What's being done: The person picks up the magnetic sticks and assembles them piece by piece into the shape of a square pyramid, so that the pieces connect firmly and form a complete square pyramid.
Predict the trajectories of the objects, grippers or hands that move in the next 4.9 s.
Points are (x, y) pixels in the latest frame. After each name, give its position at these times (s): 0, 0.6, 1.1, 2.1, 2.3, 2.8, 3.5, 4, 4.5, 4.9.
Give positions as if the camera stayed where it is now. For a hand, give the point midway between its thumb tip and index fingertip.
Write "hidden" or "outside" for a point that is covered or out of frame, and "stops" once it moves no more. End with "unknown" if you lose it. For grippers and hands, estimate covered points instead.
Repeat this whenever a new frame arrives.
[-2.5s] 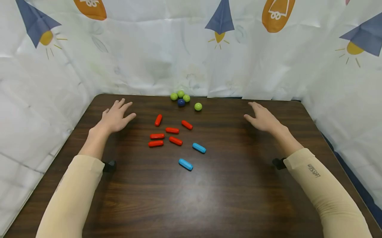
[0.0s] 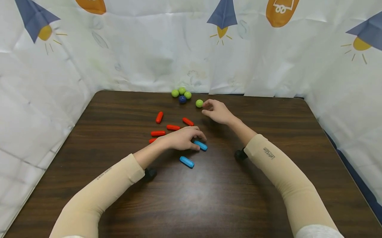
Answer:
green magnetic ball: (199, 103) (199, 103) (199, 103) (199, 103) (200, 104) (202, 107) (206, 117) (210, 123) (211, 128) (211, 130)
right hand: (197, 108) (195, 109) (194, 108) (189, 100) (188, 102) (193, 107) (197, 118) (201, 124) (203, 128) (203, 131)

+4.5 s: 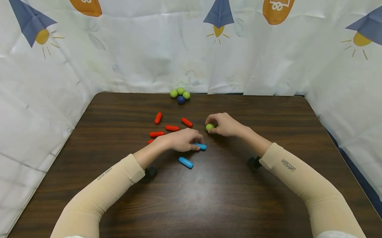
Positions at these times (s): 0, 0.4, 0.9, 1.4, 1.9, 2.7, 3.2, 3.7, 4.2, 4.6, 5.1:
light blue magnetic stick: (200, 146) (199, 144) (199, 144) (200, 143) (199, 143) (198, 141) (198, 138) stops
green magnetic ball: (209, 128) (210, 130) (207, 132) (206, 132) (204, 133) (206, 135) (208, 136) (209, 137) stops
left hand: (196, 149) (195, 147) (195, 146) (196, 146) (195, 146) (194, 143) (194, 140) (195, 138) (195, 137) (195, 135) (193, 130)
right hand: (202, 129) (202, 131) (199, 133) (197, 134) (195, 135) (198, 135) (199, 137) (200, 139) stops

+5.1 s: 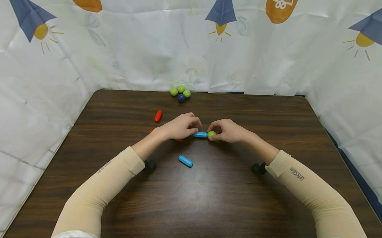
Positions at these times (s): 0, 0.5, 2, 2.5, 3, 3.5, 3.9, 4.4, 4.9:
left hand: (194, 129) (191, 124) (183, 111) (181, 111) (180, 110) (178, 107) (177, 105) (177, 100) (176, 100)

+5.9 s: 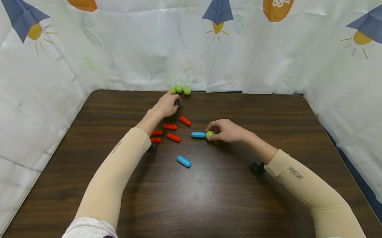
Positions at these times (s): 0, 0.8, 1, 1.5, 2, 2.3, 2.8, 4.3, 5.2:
dark blue magnetic ball: (177, 102) (177, 104) (178, 106) (181, 108) (185, 112) (186, 114) (188, 118) (189, 124) (190, 126)
left hand: (173, 103) (174, 105) (176, 106) (179, 109) (183, 112) (185, 114) (186, 118) (188, 125) (189, 127)

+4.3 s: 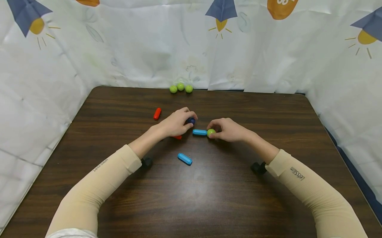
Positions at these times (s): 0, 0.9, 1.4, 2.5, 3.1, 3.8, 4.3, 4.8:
dark blue magnetic ball: (191, 122) (192, 123) (193, 125) (191, 128) (192, 129) (191, 132) stops
left hand: (189, 122) (190, 125) (191, 127) (189, 129) (191, 131) (188, 133) stops

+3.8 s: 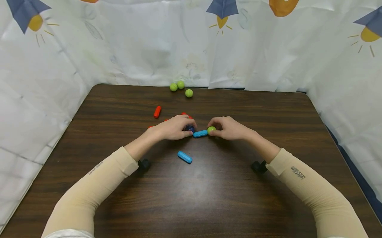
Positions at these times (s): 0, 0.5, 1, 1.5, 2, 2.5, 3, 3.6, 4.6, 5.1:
light blue magnetic stick: (201, 134) (200, 131) (200, 131) (203, 131) (205, 131) stops
green magnetic ball: (211, 131) (211, 130) (212, 131) (214, 132) (216, 132) (217, 132) (216, 132) (216, 132) (216, 135) (213, 140)
dark blue magnetic ball: (191, 130) (189, 131) (189, 130) (192, 129) (193, 130) (193, 131) (193, 131) (193, 131) (198, 123) (203, 122)
green magnetic ball: (189, 93) (189, 93) (189, 93) (189, 93) (189, 93) hidden hidden hidden hidden (176, 118)
left hand: (188, 132) (187, 135) (187, 133) (190, 131) (192, 128) (187, 116) (179, 111) (181, 118) stops

